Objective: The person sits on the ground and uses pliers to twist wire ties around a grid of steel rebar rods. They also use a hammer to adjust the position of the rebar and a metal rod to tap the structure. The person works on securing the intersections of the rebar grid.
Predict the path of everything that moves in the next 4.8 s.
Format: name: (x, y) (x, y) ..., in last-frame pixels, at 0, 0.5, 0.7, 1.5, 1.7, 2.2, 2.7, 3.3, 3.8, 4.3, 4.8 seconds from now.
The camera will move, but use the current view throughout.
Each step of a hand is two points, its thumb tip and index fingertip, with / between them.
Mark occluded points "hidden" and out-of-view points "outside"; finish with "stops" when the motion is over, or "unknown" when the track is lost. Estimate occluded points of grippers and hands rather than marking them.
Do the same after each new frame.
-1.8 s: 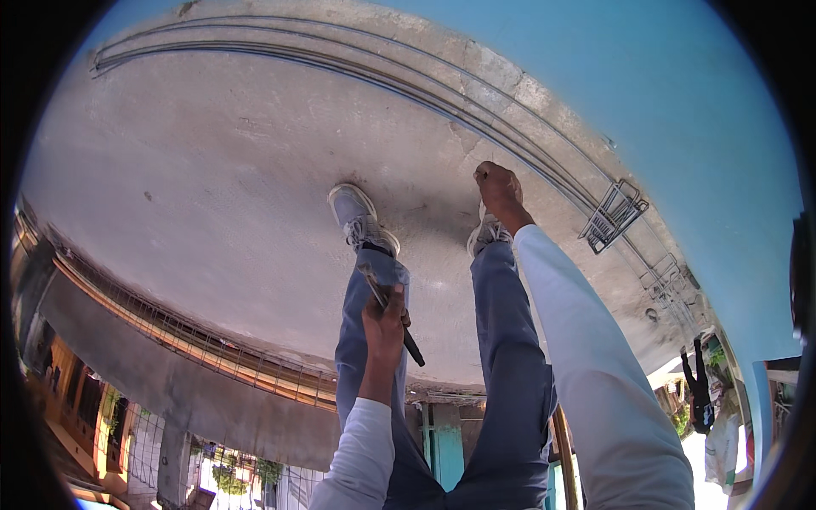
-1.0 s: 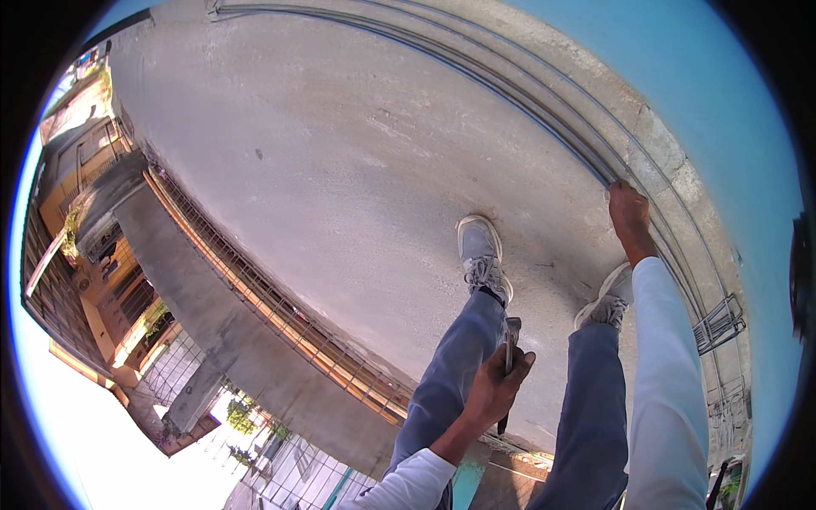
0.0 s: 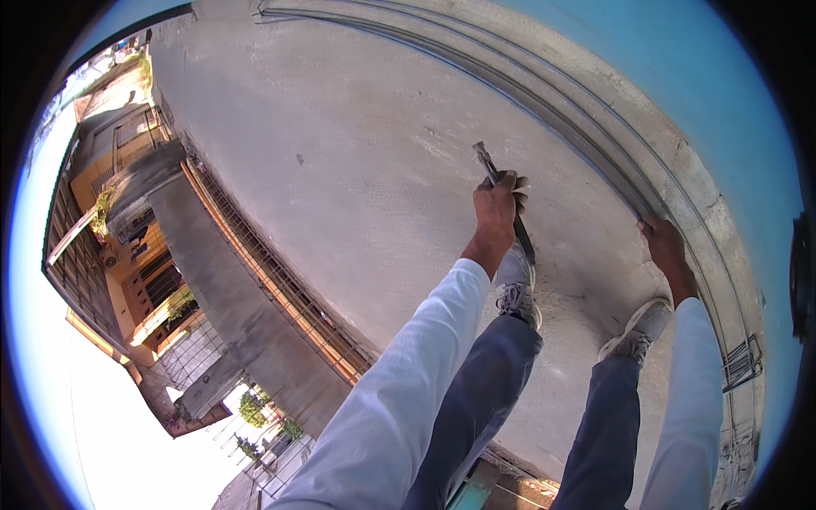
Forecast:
steel pincer pliers with dark handles: (502, 194) (517, 131) (516, 123) (515, 129) (512, 129) (510, 139) (513, 141) (483, 140) (476, 157) (467, 177) (501, 249)
long hooked rebar rod: (599, 173) (599, 173) (599, 173) (585, 179) (589, 185) (585, 187) (589, 181) (564, 190) (547, 207) (538, 215) (602, 209)
long hooked rebar rod: (604, 166) (600, 169) (600, 171) (595, 174) (600, 176) (598, 176) (591, 180) (609, 168) stops
left hand: (514, 174)/(517, 177) (513, 107)/(513, 106) (513, 103)/(515, 102) (511, 106)/(515, 109) (508, 106)/(513, 108) (507, 114)/(512, 116) (515, 116)/(519, 119) (476, 111)/(485, 110) (474, 128)/(478, 129) (471, 151)/(472, 150) (509, 224)/(512, 225)
right hand: (642, 226)/(646, 226) (639, 228)/(642, 221) (639, 226)/(642, 219) (645, 230)/(646, 223) (646, 224)/(647, 221) (639, 225)/(643, 222) (639, 234)/(643, 236) (615, 230)/(617, 232) (602, 247)/(599, 244) (596, 256)/(593, 252) (581, 306)/(584, 290)

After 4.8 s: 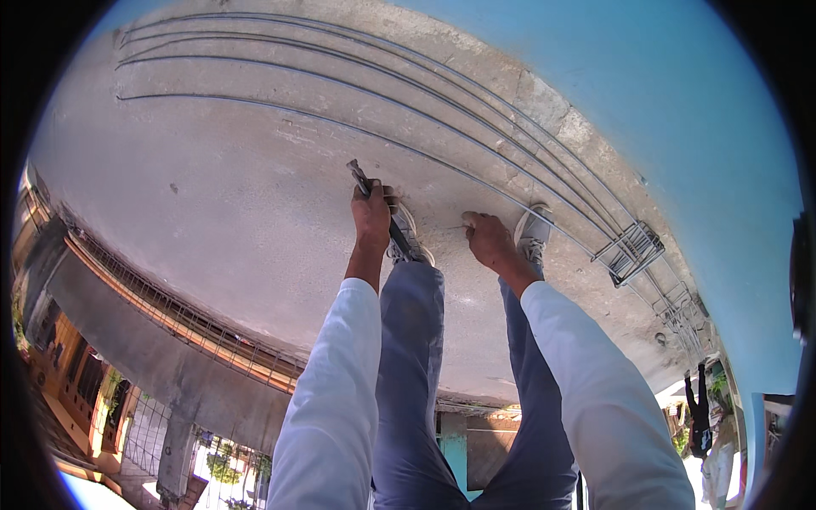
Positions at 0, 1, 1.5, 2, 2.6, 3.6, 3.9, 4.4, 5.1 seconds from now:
steel pincer pliers with dark handles: (377, 205) (378, 424) (559, 429) (514, 478) (516, 478) (585, 468) (596, 475) (605, 464) (636, 398)
left hand: (379, 181)/(381, 182) (395, 429)/(401, 426) (350, 457)/(342, 438) (392, 509)/(351, 480) outside/(442, 499) (619, 473)/(613, 470) (628, 477)/(623, 478) (614, 490)/(609, 492) (644, 374)/(635, 371)
right hand: (466, 231)/(464, 217) (384, 446)/(374, 423) (546, 445)/(542, 436) (492, 493)/(480, 487) (496, 495)/(490, 489) (576, 482)/(570, 478) (584, 493)/(583, 485) (600, 479)/(597, 470) (634, 410)/(628, 411)

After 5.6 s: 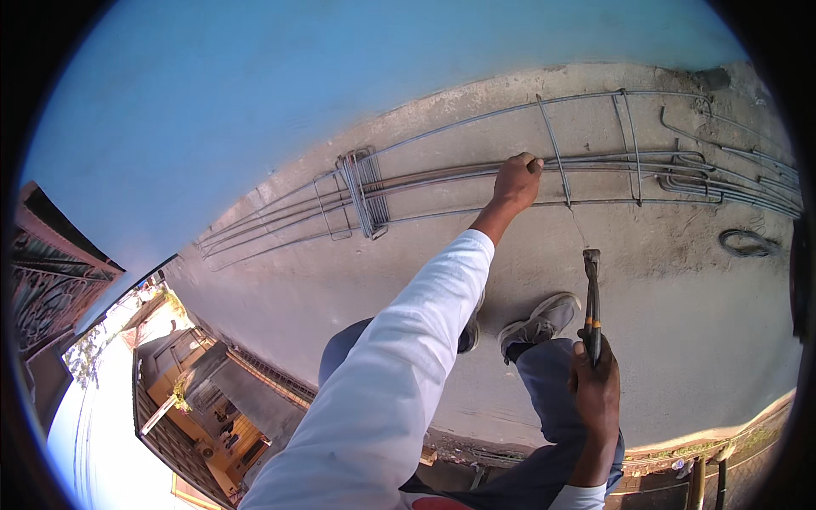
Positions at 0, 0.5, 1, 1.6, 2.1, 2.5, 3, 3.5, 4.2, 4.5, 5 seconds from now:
steel pincer pliers with dark handles: (593, 312) (632, 266) (618, 250) (605, 243) (579, 235) (578, 228) (573, 232) (575, 235) (577, 239) (576, 235) (570, 236)
left hand: (542, 163)/(536, 167) (423, 160)/(422, 165) (363, 195)/(363, 192) (363, 193)/(372, 193) (357, 187)/(367, 187) (352, 180)/(361, 179) (355, 162)/(364, 162) (340, 167)/(347, 170) (340, 174)/(344, 175) (351, 165)/(359, 165) (358, 164)/(370, 166)
right hand: (581, 342)/(580, 344) (626, 308)/(636, 294) (623, 290)/(633, 267) (609, 281)/(618, 261) (587, 276)/(594, 258) (586, 269)/(593, 251) (579, 270)/(585, 255) (580, 273)/(587, 261) (581, 275)/(587, 261) (579, 271)/(587, 257) (575, 271)/(582, 258)

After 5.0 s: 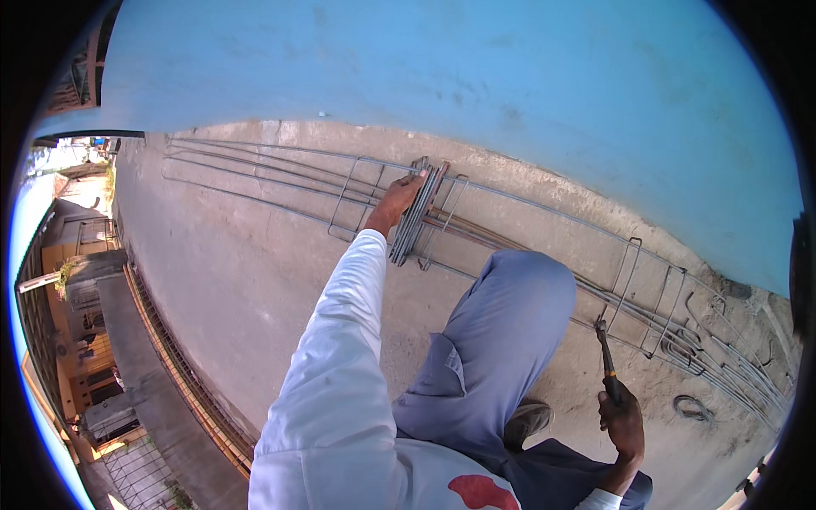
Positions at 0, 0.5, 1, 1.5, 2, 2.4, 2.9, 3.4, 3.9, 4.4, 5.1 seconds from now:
steel pincer pliers with dark handles: (608, 363) (609, 358) (614, 359) (644, 358) (637, 358) (640, 365) (714, 367) (705, 371) (700, 363) stops
long hooked rebar rod: (453, 270) (453, 270) (453, 270) (453, 270) (515, 288) (515, 284) (516, 280) (509, 282) (509, 285) (505, 285) (502, 284)
left hand: (425, 176)/(428, 186) (421, 195)/(411, 201) (416, 205)/(398, 186) (467, 161)/(445, 143) (598, 316)/(583, 311) (598, 315)/(584, 309) (598, 311)/(582, 306) (596, 315)/(579, 312) stops
right hand: (604, 395)/(605, 385) (605, 390)/(604, 385) (607, 392)/(606, 389) (632, 390)/(634, 383) (627, 384)/(633, 373) (627, 388)/(632, 379) (697, 376)/(692, 377) (697, 362)/(688, 366) (693, 351)/(687, 358) (692, 353)/(688, 357) (698, 359)/(691, 362)

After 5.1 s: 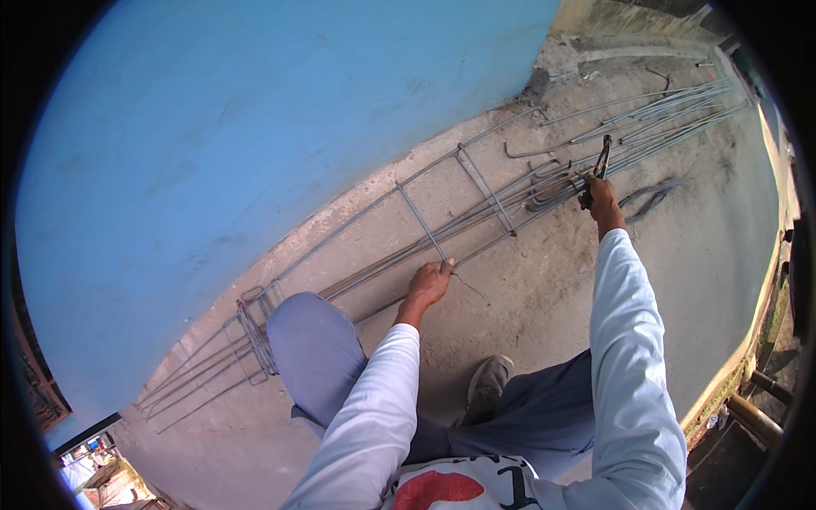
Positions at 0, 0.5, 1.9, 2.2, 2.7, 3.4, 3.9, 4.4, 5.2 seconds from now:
steel pincer pliers with dark handles: (598, 170) (617, 178) (494, 285) (494, 292) (486, 294) (498, 291) (488, 293) (473, 316) (487, 290)
long hooked rebar rod: (377, 311) (381, 307) (388, 307) (388, 309) (392, 304) (339, 336) (401, 299) (388, 307) (379, 311)
left hand: (450, 259)/(443, 276) (453, 258)/(448, 270) (460, 255)/(455, 275) (460, 257)/(452, 276) (465, 255)/(458, 273) (474, 253)/(472, 265) (464, 251)/(461, 266) (456, 255)/(451, 269) (457, 254)/(450, 271)
right hand: (588, 170)/(586, 181) (614, 180)/(613, 194) (503, 301)/(500, 273) (503, 310)/(501, 282) (494, 315)/(500, 306) (506, 314)/(504, 305) (492, 309)/(502, 311) (479, 307)/(468, 330) (497, 304)/(503, 286)

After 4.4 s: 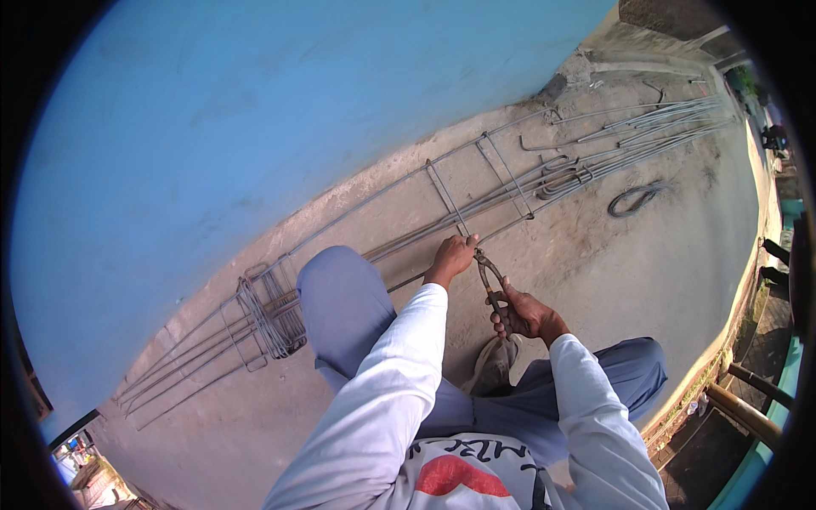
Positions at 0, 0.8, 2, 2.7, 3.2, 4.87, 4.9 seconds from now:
steel pincer pliers with dark handles: (495, 291) (505, 267) (492, 274) (490, 285) (512, 267) (497, 274) (498, 273)
right hand: (501, 282)/(488, 304) (515, 281)/(519, 264) (495, 286)/(499, 287) (486, 285)/(482, 302) (530, 280)/(534, 270) (507, 295)/(518, 284) (510, 293)/(520, 280)

